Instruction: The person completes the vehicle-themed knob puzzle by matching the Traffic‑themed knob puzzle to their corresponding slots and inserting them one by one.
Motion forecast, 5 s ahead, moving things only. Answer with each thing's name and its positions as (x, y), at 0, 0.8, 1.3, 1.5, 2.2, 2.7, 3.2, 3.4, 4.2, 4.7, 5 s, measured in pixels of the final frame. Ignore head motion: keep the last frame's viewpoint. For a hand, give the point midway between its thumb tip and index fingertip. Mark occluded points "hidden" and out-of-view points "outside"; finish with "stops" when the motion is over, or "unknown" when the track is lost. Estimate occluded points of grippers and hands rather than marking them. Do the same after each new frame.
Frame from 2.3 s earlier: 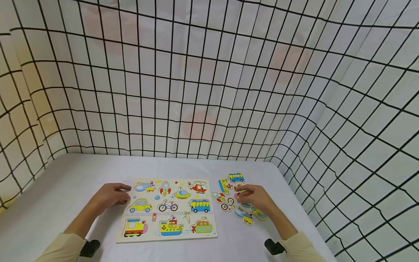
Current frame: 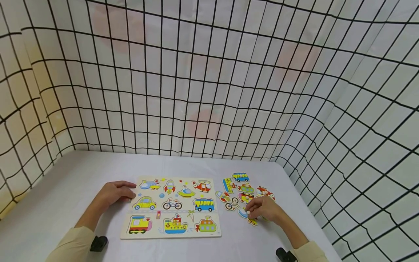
blue and yellow airplane puzzle piece: (247, 216) (246, 209) (227, 198) (220, 195) (192, 191) (178, 189) (166, 189) (164, 187) (153, 186) (148, 186) (147, 186)
right hand: (249, 212) (248, 205) (230, 195) (221, 192) (195, 186) (181, 185) (170, 186) (167, 184) (156, 182) (153, 182) (152, 181)

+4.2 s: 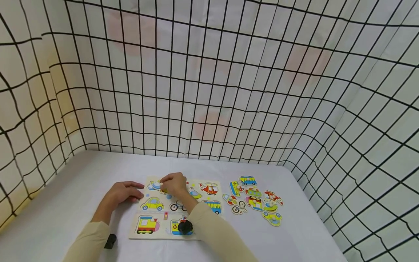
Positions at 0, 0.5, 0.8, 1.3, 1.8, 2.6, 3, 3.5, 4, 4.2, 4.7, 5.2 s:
right hand: (164, 183) (160, 183) (159, 182) (159, 181) (159, 182) (160, 182) (161, 182) (161, 182) (175, 176) (184, 173) (211, 172) (227, 183)

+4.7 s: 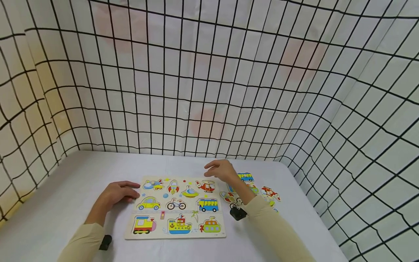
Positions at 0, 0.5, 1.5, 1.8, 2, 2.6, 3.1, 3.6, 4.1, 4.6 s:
red-finned rocket puzzle piece: (228, 196) (228, 196) (229, 197) (228, 196) (228, 194) (209, 188) (189, 188) (176, 188) stops
right hand: (207, 170) (224, 180) (230, 195) (230, 195) (230, 192) (211, 186) (190, 185) (179, 186) stops

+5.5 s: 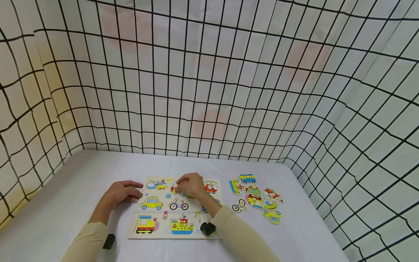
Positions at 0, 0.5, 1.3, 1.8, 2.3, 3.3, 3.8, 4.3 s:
yellow and blue UFO puzzle piece: (270, 205) (270, 205) (270, 205) (270, 205) (270, 205) (269, 203) (269, 203) (258, 196)
right hand: (179, 185) (196, 177) (235, 173) (254, 178) (271, 189) (271, 202) (272, 201) (262, 193)

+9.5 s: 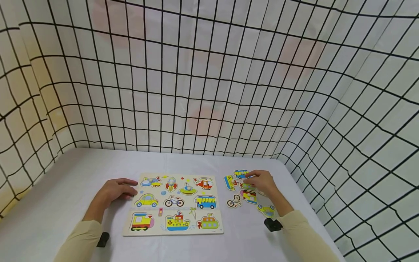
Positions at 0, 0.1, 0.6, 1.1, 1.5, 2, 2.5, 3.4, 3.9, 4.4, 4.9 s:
red helicopter puzzle piece: (267, 190) (267, 190) (267, 190) (268, 189) (268, 189) (268, 189) (268, 189) (264, 183) (249, 177) (226, 179) (210, 183)
right hand: (248, 178) (252, 178) (264, 181) (267, 184) (268, 187) (269, 188) (269, 189) (265, 182) (249, 176) (228, 177) (213, 184)

